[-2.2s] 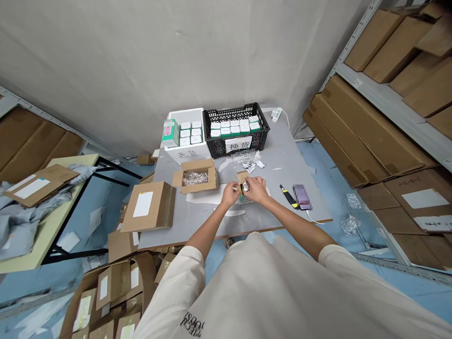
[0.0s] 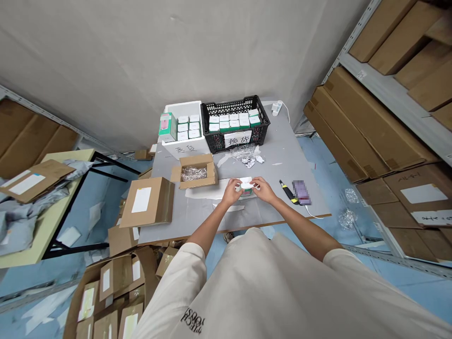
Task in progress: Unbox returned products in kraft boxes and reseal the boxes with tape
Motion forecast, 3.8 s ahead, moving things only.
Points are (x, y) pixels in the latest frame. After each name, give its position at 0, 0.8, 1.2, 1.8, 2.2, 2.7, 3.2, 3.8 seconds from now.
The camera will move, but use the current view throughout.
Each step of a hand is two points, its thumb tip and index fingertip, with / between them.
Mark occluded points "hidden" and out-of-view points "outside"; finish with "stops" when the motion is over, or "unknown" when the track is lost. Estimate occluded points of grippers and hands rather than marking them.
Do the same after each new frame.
green and white product box with pink picture: (246, 187) (247, 187) (247, 191) (235, 174) (198, 154) (175, 134) (169, 118) (169, 124)
left hand: (243, 190)/(243, 184) (241, 193)/(244, 185) (246, 193)/(240, 188) (235, 184)/(226, 180) (198, 163)/(194, 162) (174, 151)/(175, 144) (169, 144)/(167, 130) (171, 152)/(170, 141)
right hand: (254, 189)/(250, 185) (251, 192)/(250, 186) (252, 181)/(256, 175) (236, 166)/(243, 162) (203, 169)/(211, 164) (178, 145)/(190, 144) (173, 128)/(182, 129) (184, 137)/(187, 140)

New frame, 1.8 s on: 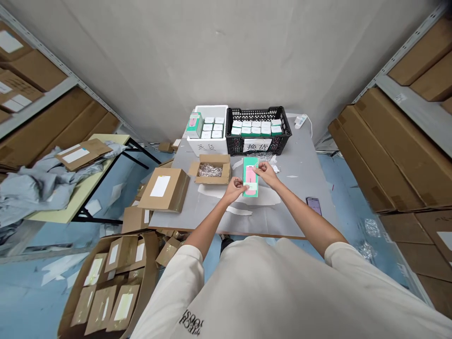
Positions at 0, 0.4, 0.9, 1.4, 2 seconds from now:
green and white product box with pink picture: (251, 177) (219, 153) (202, 132) (199, 118) (198, 122)
left hand: (249, 187)/(240, 182) (218, 161)/(214, 159) (198, 147)/(199, 141) (194, 140)/(195, 128) (194, 148)/(195, 138)
right hand: (253, 170)/(260, 167) (222, 167)/(229, 165) (203, 142)/(213, 143) (200, 127)/(208, 129) (209, 136)/(210, 139)

